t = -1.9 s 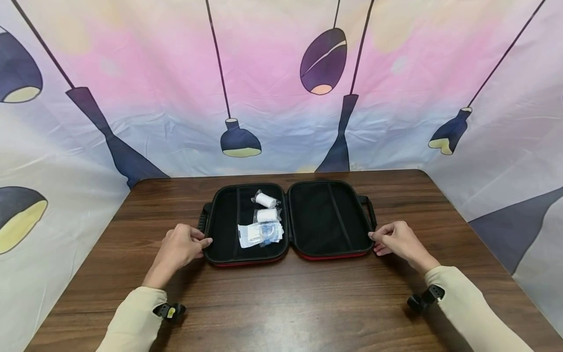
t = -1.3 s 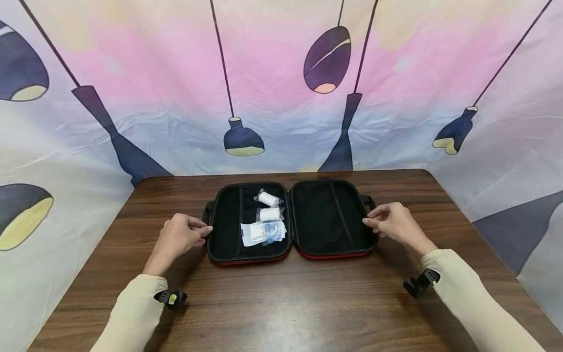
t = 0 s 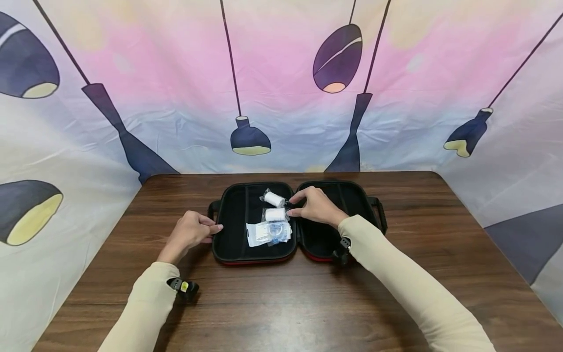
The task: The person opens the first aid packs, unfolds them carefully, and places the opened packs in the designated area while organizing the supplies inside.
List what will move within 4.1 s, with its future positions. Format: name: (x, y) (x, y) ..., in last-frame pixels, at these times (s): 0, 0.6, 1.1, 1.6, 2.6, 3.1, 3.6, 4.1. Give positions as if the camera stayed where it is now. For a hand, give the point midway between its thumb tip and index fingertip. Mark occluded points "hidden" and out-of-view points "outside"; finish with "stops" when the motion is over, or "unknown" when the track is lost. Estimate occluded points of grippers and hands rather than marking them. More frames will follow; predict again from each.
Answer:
wrapped white bandage roll: (274, 214) (275, 215) (274, 212) (280, 207) (315, 204) (344, 202) (358, 199) (358, 199)
right hand: (281, 209) (273, 213) (273, 211) (280, 206) (316, 203) (346, 202) (360, 198) (356, 197)

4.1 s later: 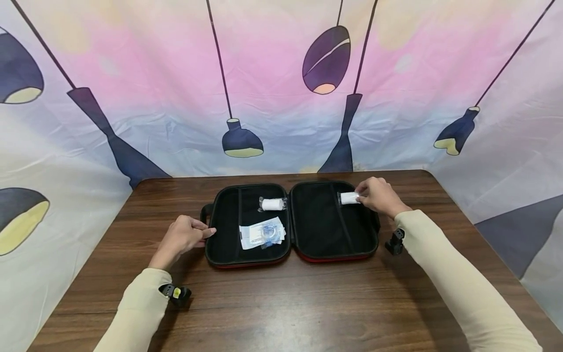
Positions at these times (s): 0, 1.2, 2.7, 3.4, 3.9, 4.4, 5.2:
wrapped white bandage roll: (350, 198) (336, 201) (326, 202) stops
right hand: (348, 197) (336, 200) (335, 201) (310, 202) (284, 203) (273, 202) (270, 203)

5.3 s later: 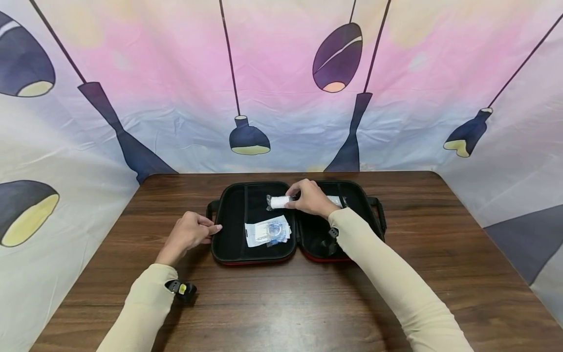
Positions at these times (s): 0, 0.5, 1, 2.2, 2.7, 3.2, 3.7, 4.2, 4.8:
wrapped white bandage roll: (280, 202) (298, 199) (326, 198) (362, 213) (357, 216) (349, 214) (346, 214) (345, 214) (337, 213)
right hand: (278, 201) (296, 197) (326, 197) (362, 212) (357, 215) (348, 215) (346, 213) (350, 211) (342, 212)

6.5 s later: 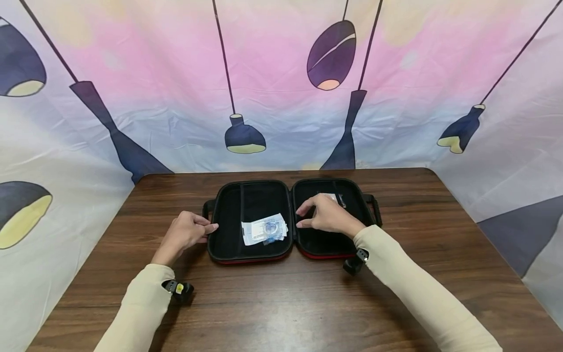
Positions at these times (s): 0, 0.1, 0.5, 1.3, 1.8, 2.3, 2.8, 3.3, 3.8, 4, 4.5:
tape roll in clear wrapper: (271, 228) (271, 228) (271, 228) (272, 228) (274, 225) (290, 214) (322, 211) (350, 215) (361, 220) (360, 223) (356, 226)
right hand: (290, 222) (285, 223) (273, 226) (267, 230) (269, 225) (285, 217) (318, 212) (347, 216) (358, 221) (357, 224) (352, 228)

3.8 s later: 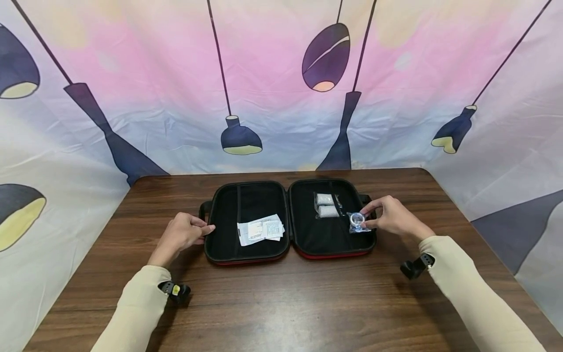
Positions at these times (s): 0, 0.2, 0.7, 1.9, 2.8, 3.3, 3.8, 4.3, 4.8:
tape roll in clear wrapper: (357, 220) (357, 223) (352, 226) (344, 226) (338, 225) stops
left hand: (203, 227) (203, 227) (204, 228) (203, 227) (203, 228) (203, 227) (203, 226) (200, 225) (220, 226)
right hand: (354, 220) (353, 224) (349, 228) (343, 226) (348, 217) (361, 211) (359, 214) stops

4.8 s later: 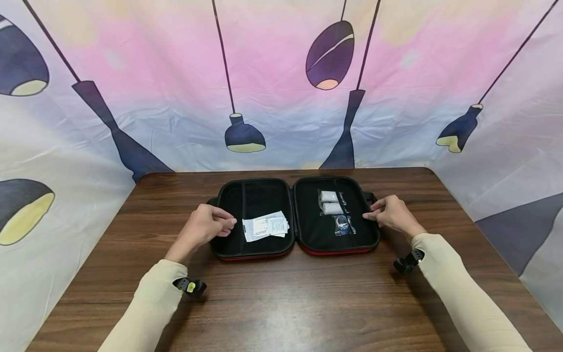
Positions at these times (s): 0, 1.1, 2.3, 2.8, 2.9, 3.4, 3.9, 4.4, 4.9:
flat white and blue dressing packet: (263, 226) (262, 224) (258, 221) (240, 211) (235, 208) (222, 202) (221, 202) (229, 201) (237, 202)
left hand: (226, 222) (235, 223) (233, 218) (213, 209) (208, 207) (194, 201) (194, 201) (203, 200) (212, 200)

